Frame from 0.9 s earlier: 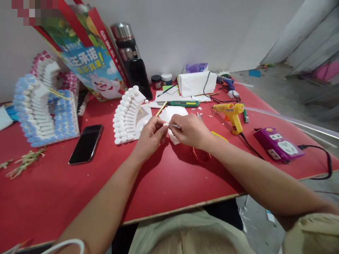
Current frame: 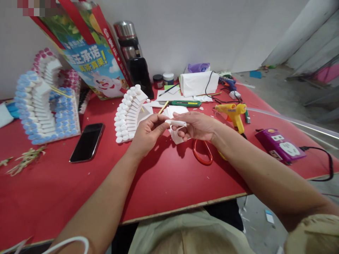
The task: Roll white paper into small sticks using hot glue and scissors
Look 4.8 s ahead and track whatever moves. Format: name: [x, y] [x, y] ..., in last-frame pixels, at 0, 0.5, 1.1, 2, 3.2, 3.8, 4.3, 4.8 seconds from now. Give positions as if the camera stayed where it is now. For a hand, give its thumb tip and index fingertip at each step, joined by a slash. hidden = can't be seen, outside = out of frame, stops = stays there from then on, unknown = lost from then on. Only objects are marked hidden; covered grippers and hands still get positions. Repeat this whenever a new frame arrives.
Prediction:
right hand: [172, 115]/[173, 124] [174, 123]/[176, 123] [171, 125]/[177, 127] [176, 128]/[177, 130] [175, 125]/[177, 128] [171, 118]/[171, 123] [171, 122]/[174, 126] [173, 125]/[176, 128]

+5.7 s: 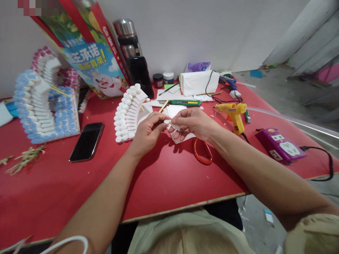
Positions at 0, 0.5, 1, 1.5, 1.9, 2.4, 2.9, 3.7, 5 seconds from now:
left hand: [168, 123]/[172, 121] [172, 123]/[171, 122] [172, 126]/[173, 122] [166, 120]/[166, 119] [170, 124]/[172, 120] [169, 125]/[173, 122] [169, 124]/[173, 123] [172, 124]/[172, 123] [173, 126]/[166, 124]
right hand: [170, 123]/[174, 126] [172, 125]/[176, 127] [175, 127]/[176, 127] [173, 109]/[170, 129] [171, 119]/[171, 126] [173, 125]/[176, 125] [169, 125]/[174, 127] [172, 125]/[175, 128] [172, 124]/[171, 129]

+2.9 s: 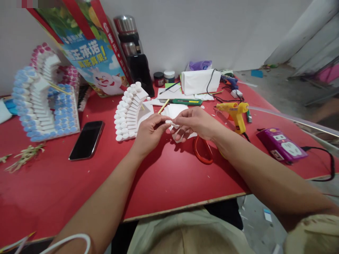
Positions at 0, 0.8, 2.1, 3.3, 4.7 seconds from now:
left hand: [170, 123]/[174, 122] [173, 123]/[173, 122] [174, 125]/[167, 123] [174, 124]/[169, 121] [169, 119]/[165, 119]

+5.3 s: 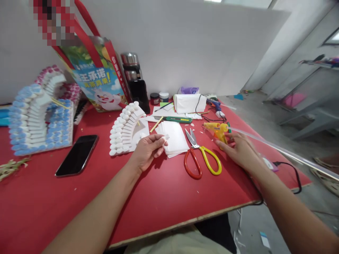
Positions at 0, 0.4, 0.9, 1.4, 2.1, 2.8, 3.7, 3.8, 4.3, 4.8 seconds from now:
small rolled white paper piece: [165, 138] [160, 137] [155, 133] [156, 134] [157, 135] [156, 134] [159, 136] [161, 136] [164, 138] [164, 138]
yellow hot glue gun: [219, 131] [226, 129] [185, 129] [185, 134] [183, 136] [184, 135] [222, 131] [223, 133] [195, 142] [190, 144]
left hand: [167, 138]/[165, 140] [161, 135]/[160, 140] [156, 133]/[154, 139] [158, 134]/[155, 139] [159, 135]/[157, 139] [158, 134]/[156, 139] [161, 136]/[159, 139] [162, 137]/[160, 139] stops
right hand: [218, 141]/[225, 140] [215, 131]/[214, 137] [179, 131]/[180, 141] [177, 138]/[182, 150] [177, 139]/[183, 153] [178, 139]/[185, 153] [215, 131]/[216, 139] [215, 131]/[215, 140] [187, 144]/[189, 154] [183, 148]/[186, 157]

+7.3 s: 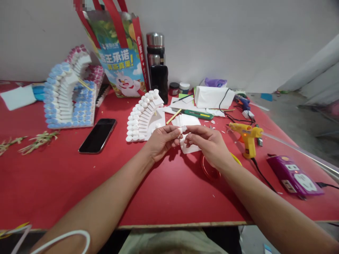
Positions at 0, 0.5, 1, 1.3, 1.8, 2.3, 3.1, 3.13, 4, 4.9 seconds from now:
left hand: [184, 131]/[180, 134] [187, 133]/[184, 135] [188, 133]/[184, 135] [188, 133]/[184, 136] [188, 134]/[184, 136] [189, 134]/[182, 136] [190, 138]/[180, 133] [190, 138]/[180, 133] [192, 137]/[180, 133] [185, 138]/[191, 133]
right hand: [187, 136]/[184, 131] [188, 133]/[187, 132] [187, 133]/[187, 133] [188, 133]/[188, 134] [190, 135]/[189, 136] [192, 139]/[186, 137] [194, 139]/[184, 136] [195, 139]/[185, 136] [196, 139]/[186, 136] [184, 138]/[186, 139]

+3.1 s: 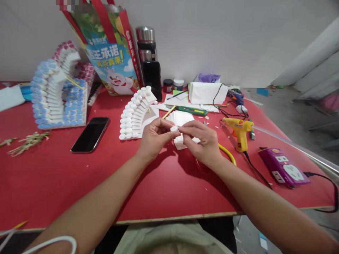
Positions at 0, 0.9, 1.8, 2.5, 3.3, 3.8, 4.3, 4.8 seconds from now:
left hand: [181, 134]/[172, 130] [183, 133]/[172, 129] [177, 134]/[183, 129] [180, 131]/[182, 125] [181, 131]/[182, 128] [181, 132]/[184, 131] [181, 131]/[178, 127] [175, 127]/[172, 127]
right hand: [187, 134]/[176, 132] [188, 135]/[177, 132] [176, 134]/[179, 135] [181, 133]/[178, 129] [178, 132]/[180, 132] [179, 134]/[181, 133] [182, 130]/[185, 128] [202, 146]/[208, 141]

